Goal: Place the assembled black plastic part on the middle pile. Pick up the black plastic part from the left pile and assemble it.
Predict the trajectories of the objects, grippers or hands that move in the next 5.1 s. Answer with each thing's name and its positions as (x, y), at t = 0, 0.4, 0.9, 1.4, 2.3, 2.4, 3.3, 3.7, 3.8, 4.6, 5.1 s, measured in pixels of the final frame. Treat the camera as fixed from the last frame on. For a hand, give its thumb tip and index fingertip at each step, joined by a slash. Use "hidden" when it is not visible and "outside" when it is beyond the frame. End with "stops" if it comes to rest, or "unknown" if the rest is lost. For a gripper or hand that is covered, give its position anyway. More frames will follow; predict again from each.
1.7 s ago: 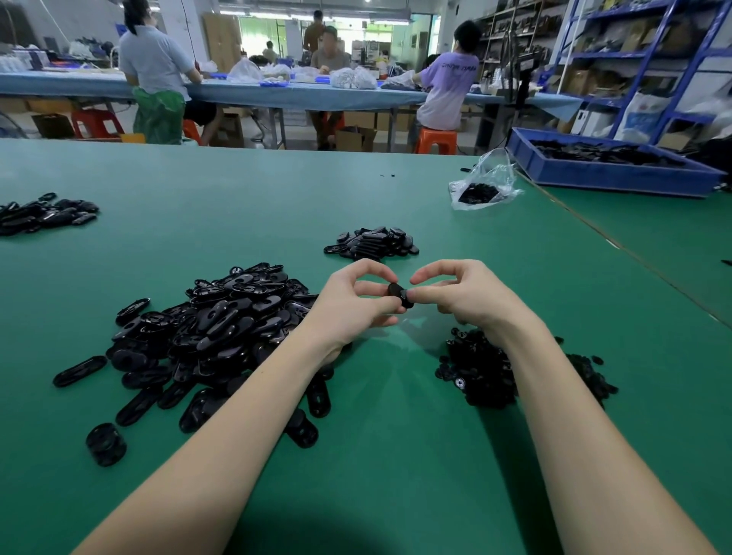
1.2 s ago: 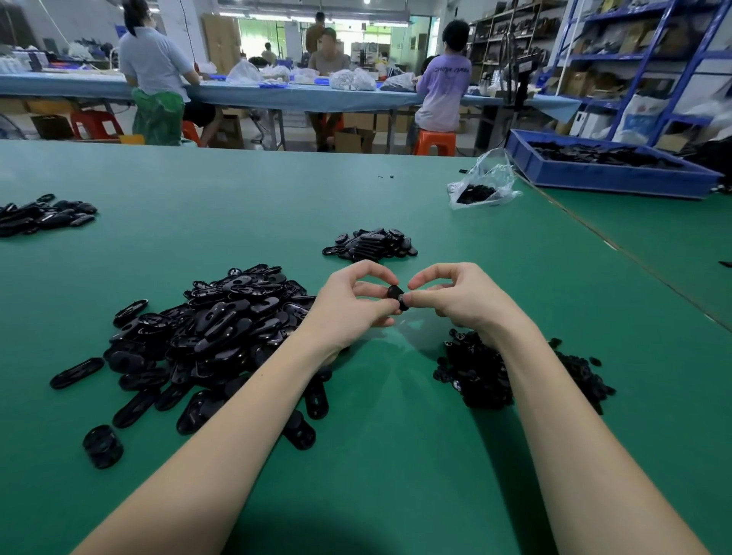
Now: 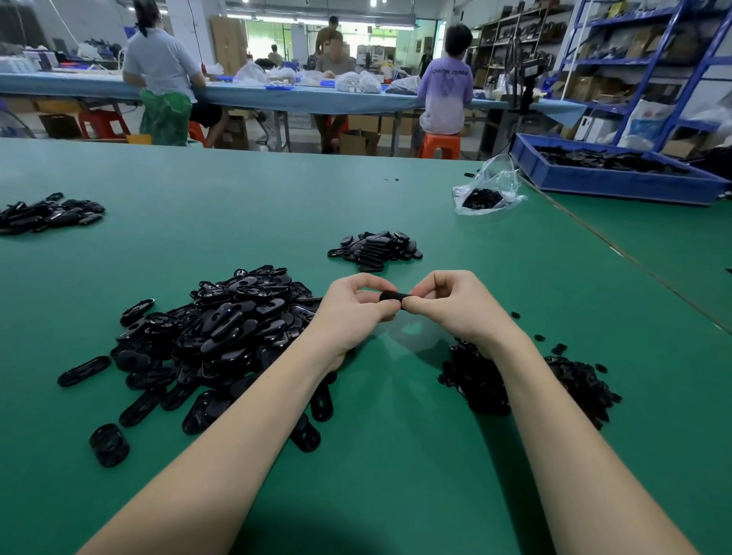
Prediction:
black oval plastic part: (393, 296) (392, 291) (386, 293) (390, 225) hidden hidden hidden hidden hidden hidden hidden
black oval plastic part: hidden hidden hidden hidden hidden hidden (317, 297) (325, 289) (344, 286) (393, 318) (390, 303)
left hand: (396, 306)/(394, 293) (397, 298)/(394, 287) (381, 299)/(382, 286) (383, 224)/(384, 220) (374, 260)/(374, 263) (367, 264)/(373, 269) (317, 298)/(320, 289) (323, 293)/(327, 277) (346, 296)/(347, 279) (395, 325)/(400, 309) (408, 314)/(401, 297)
right hand: (402, 302)/(414, 302) (399, 296)/(413, 297) (402, 300)/(410, 302) (398, 309)/(407, 311) (398, 312)/(403, 313) (396, 312)/(402, 313) (386, 318)/(389, 322) (386, 315)/(390, 319) (392, 309)/(395, 314) (447, 327)/(445, 325) (420, 302)/(411, 301)

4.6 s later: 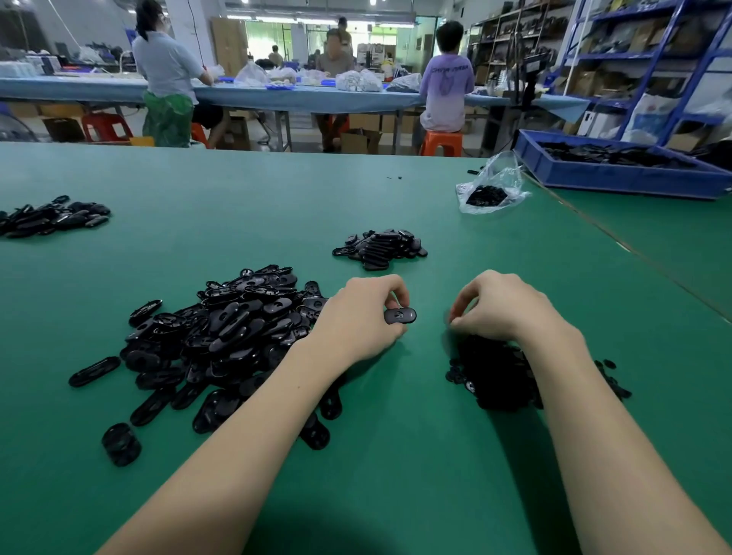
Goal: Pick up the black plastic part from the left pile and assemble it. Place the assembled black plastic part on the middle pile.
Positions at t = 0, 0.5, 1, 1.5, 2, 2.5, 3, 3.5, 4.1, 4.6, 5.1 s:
black oval plastic part: (399, 316) (396, 301) (401, 299) (409, 294) (411, 293) (403, 299) (404, 297) (404, 288) (403, 229) hidden hidden
left hand: (402, 323)/(406, 306) (415, 311)/(408, 295) (387, 293)/(405, 284) (399, 295)/(408, 284) (402, 299)/(408, 283) (398, 307)/(397, 294) (407, 305)/(401, 292) (406, 297)/(402, 284) (400, 228)/(395, 220) (403, 225)/(392, 214) (368, 259)/(376, 260)
right hand: (453, 324)/(451, 322) (427, 300)/(418, 298) (423, 291)/(415, 288) (414, 297)/(422, 289) (414, 287)/(428, 285) (407, 304)/(415, 305) (413, 305)/(422, 308) (410, 294)/(423, 296) (410, 303)/(416, 306) (409, 305)/(415, 310) (402, 302)/(405, 307)

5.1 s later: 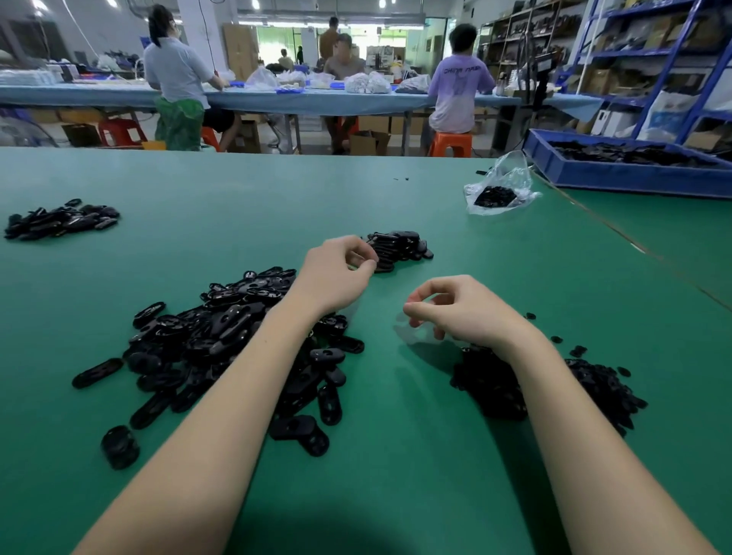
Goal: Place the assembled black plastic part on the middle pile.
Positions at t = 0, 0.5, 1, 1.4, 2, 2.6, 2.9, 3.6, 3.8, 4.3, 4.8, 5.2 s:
black oval plastic part: hidden hidden (331, 306) (328, 304) (334, 299) (406, 307) (404, 307) (416, 298) (417, 296) stops
left hand: (371, 262)/(379, 263) (316, 295)/(332, 293) (327, 304)/(329, 299) (325, 294)/(331, 295) (337, 291)/(333, 284) (416, 301)/(416, 293) (401, 302)/(410, 293) (409, 307)/(409, 290) (413, 310)/(406, 294) (410, 301)/(410, 288) (412, 296)/(416, 283) (417, 299)/(419, 285)
right hand: (406, 305)/(408, 310) (394, 322)/(399, 327) (391, 322)/(395, 328) (392, 323)/(396, 328) (393, 323)/(397, 329) (460, 324)/(467, 328) (457, 351)/(455, 344) (430, 302)/(432, 299) (428, 303)/(430, 300) (426, 292)/(426, 290) (422, 290)/(433, 282) (419, 291)/(432, 283)

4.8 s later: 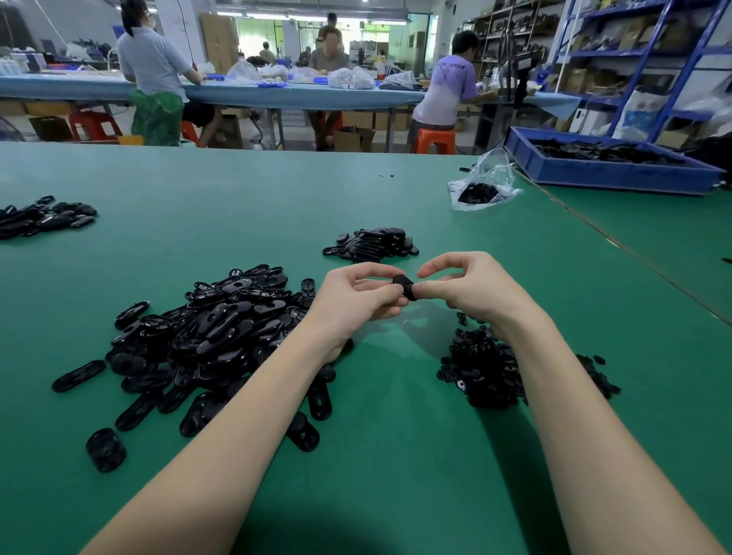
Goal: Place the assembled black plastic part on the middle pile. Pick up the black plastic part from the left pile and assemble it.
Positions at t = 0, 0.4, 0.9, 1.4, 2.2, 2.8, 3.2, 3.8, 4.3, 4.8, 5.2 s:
black oval plastic part: (405, 287) (405, 287) (395, 289) (393, 292) (407, 295) (401, 273) (397, 259) stops
black oval plastic part: hidden hidden hidden hidden hidden hidden hidden hidden (309, 291) (389, 286) (409, 297)
left hand: (399, 292)/(402, 279) (403, 295)/(405, 281) (401, 296)/(398, 285) (397, 302)/(395, 290) (402, 300)/(400, 290) (403, 249)/(406, 247) (349, 270)/(354, 265) (297, 289)/(318, 278) (309, 290)/(316, 281) (381, 278)/(392, 276) (395, 300)/(402, 290)
right hand: (408, 286)/(419, 278) (406, 287)/(418, 279) (400, 292)/(411, 295) (403, 296)/(409, 300) (416, 285)/(420, 284) (421, 260)/(414, 277) (399, 281)/(397, 294) (362, 310)/(364, 321) (361, 310)/(365, 322) (387, 276)/(386, 276) (417, 282)/(417, 291)

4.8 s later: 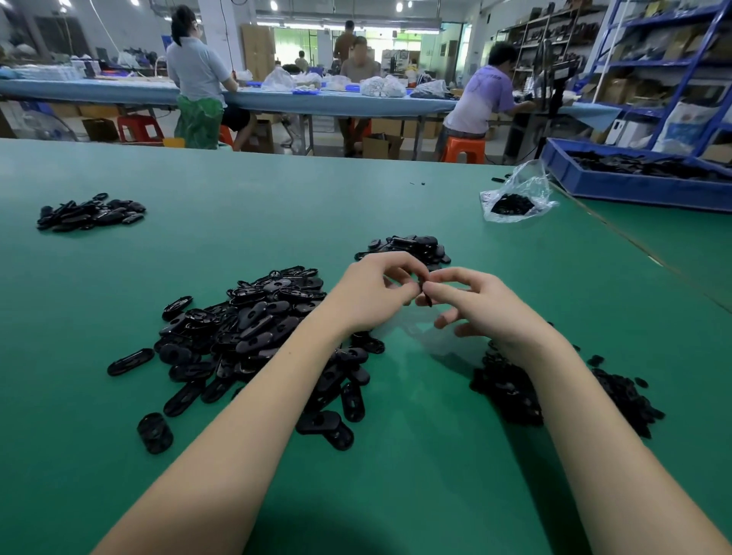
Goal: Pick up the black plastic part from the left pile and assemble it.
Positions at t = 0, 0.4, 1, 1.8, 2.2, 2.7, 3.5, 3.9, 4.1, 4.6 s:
black oval plastic part: (424, 293) (443, 305) (440, 309) (440, 303) (438, 301) (443, 301) (433, 297) stops
left hand: (417, 285)/(429, 283) (429, 307)/(437, 298) (431, 310)/(434, 303) (428, 306)/(434, 297) (430, 306)/(434, 295) (435, 306)/(441, 297) (430, 307)/(432, 296) (431, 312)/(433, 299) (431, 309)/(431, 296) (431, 303)/(429, 292)
right hand: (423, 284)/(421, 283) (452, 291)/(452, 300) (480, 353)/(483, 346) (449, 300)/(452, 300) (449, 303)/(450, 300) (446, 299)/(453, 295) (435, 298)/(439, 302) (439, 305)/(446, 311) stops

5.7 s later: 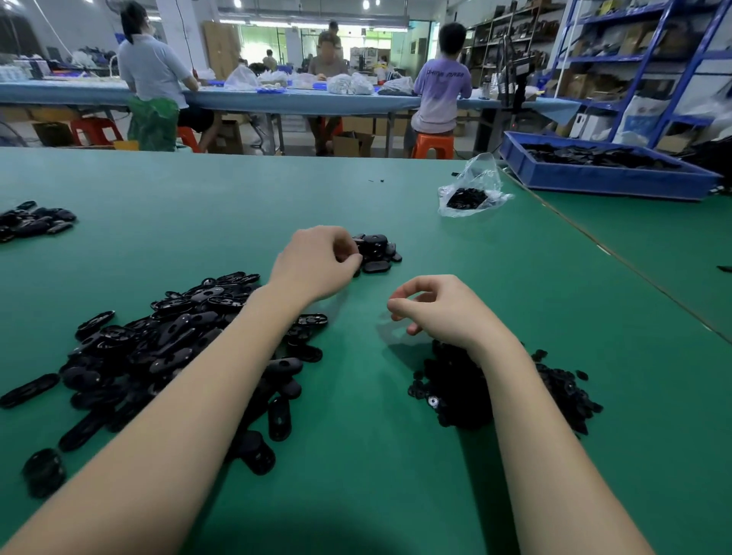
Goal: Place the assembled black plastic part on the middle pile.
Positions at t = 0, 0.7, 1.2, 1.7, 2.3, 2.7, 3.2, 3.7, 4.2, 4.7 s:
black oval plastic part: hidden hidden (339, 303) (353, 311) (361, 309) (361, 312) (362, 300) (364, 293) stops
left hand: (356, 255)/(358, 256) (318, 278)/(324, 291) (338, 288)/(353, 289) (344, 302)/(358, 298) (351, 302)/(356, 295) (353, 305)/(360, 296) (356, 295)/(360, 286) (359, 291)/(361, 279) (362, 300)/(363, 286) (356, 299)/(358, 282)
right hand: (392, 303)/(392, 304) (304, 335)/(298, 323) (350, 289)/(346, 296) (416, 363)/(402, 361) (423, 368)/(407, 360) (415, 362)/(411, 359) (391, 316)/(382, 317) (372, 298)/(374, 298) (374, 296)/(379, 296) (367, 292)/(378, 296)

